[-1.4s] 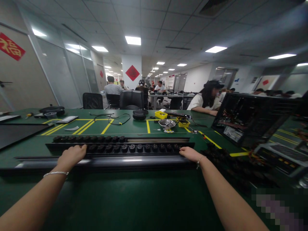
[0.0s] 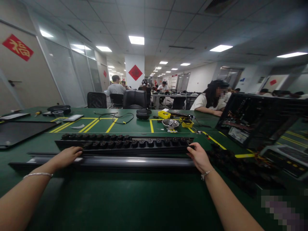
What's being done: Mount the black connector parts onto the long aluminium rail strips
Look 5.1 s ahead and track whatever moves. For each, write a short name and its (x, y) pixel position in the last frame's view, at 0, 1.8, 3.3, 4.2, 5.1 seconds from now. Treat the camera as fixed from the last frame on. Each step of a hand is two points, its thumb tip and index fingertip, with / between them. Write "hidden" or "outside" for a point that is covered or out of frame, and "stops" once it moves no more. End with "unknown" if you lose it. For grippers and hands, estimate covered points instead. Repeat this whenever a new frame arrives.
long black aluminium rail: (124, 148) (133, 192) (124, 189) stops
black connector part: (190, 143) (212, 184) (204, 173) stops
black connector part: (183, 144) (219, 213) (214, 204) (209, 203) (209, 203)
black connector part: (175, 144) (190, 184) (184, 177) (175, 172) (175, 172)
black connector part: (167, 144) (178, 182) (174, 177) (166, 172) (166, 172)
left hand: (82, 150)/(82, 150) (51, 191)/(59, 190) (165, 188)/(163, 171) stops
right hand: (186, 147)/(190, 146) (217, 193)/(216, 191) (199, 171)/(200, 166) (200, 170)/(201, 164) (203, 170)/(202, 165)

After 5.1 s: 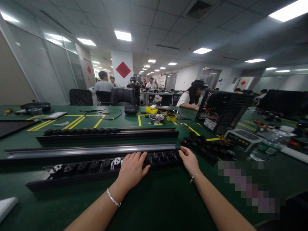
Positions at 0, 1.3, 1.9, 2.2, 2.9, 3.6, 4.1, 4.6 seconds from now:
long black aluminium rail: (112, 169) (110, 165) stops
black connector part: (182, 151) (179, 151) (179, 149) (180, 150) (182, 149) (190, 150) (186, 148) hidden
black connector part: (171, 155) (171, 155) (171, 155) (171, 155) (171, 155) (171, 155) (171, 155) (163, 152)
left hand: (148, 164)/(147, 153) (143, 161)/(143, 151) stops
right hand: (180, 151)/(180, 148) (177, 149)/(177, 147) (176, 149)/(178, 145) (176, 150)/(177, 145) (178, 149)/(180, 147) (189, 152)/(188, 147) (185, 150)/(182, 144) (162, 152)/(163, 147)

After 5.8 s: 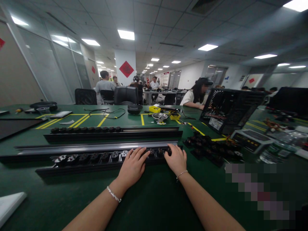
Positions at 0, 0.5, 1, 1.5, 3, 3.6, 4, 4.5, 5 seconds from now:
black connector part: (169, 151) (170, 150) (172, 151) (174, 150) (179, 149) (181, 150) (183, 149) (187, 149) (192, 150)
right hand: (167, 152)/(168, 145) (167, 153)/(172, 145) (170, 152)/(172, 145) (172, 152)/(173, 144) (176, 151)/(182, 143) (178, 151)/(182, 143) (180, 151)/(183, 143) (183, 150)/(185, 143) (190, 152)/(190, 146)

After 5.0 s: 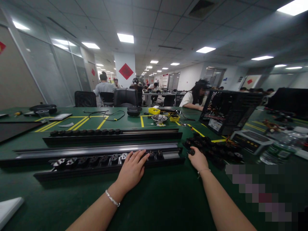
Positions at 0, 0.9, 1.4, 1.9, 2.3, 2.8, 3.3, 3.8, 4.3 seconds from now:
black connector part: (159, 155) (162, 155) (161, 155) (162, 155) (162, 155) (163, 155) (166, 154) stops
right hand: (190, 154)/(190, 148) (159, 155)/(159, 150) (159, 156)/(159, 151) (159, 156)/(159, 151) (159, 156)/(159, 151) (161, 155)/(160, 152) (164, 155)/(164, 151) (164, 154)/(166, 151) (165, 154)/(166, 152)

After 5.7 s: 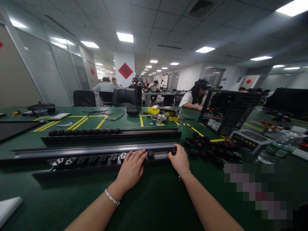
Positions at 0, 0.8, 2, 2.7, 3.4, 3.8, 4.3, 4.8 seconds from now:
black connector part: (174, 151) (175, 150) (184, 149) (191, 151) (192, 149) hidden hidden hidden
right hand: (171, 152)/(174, 145) (174, 152)/(175, 145) (182, 151)/(183, 145) (188, 152)/(188, 148) (190, 150)/(189, 146) (181, 147)/(179, 143) (150, 157)/(149, 151) (152, 156)/(151, 152)

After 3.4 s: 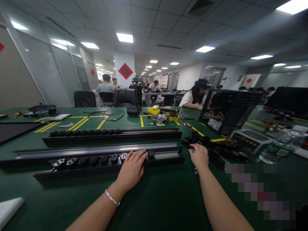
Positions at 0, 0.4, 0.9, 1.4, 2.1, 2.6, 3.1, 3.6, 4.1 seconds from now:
black connector part: (151, 155) (151, 155) (152, 155) (154, 155) (157, 155) (159, 154) (163, 153) (167, 152) (171, 151)
right hand: (191, 150)/(189, 146) (181, 147)/(179, 143) (151, 157)/(150, 151) (152, 156)/(152, 152) (156, 155)/(155, 152) (158, 155)/(158, 152) (162, 155)/(161, 152) (166, 154)/(166, 149) (171, 153)/(171, 148)

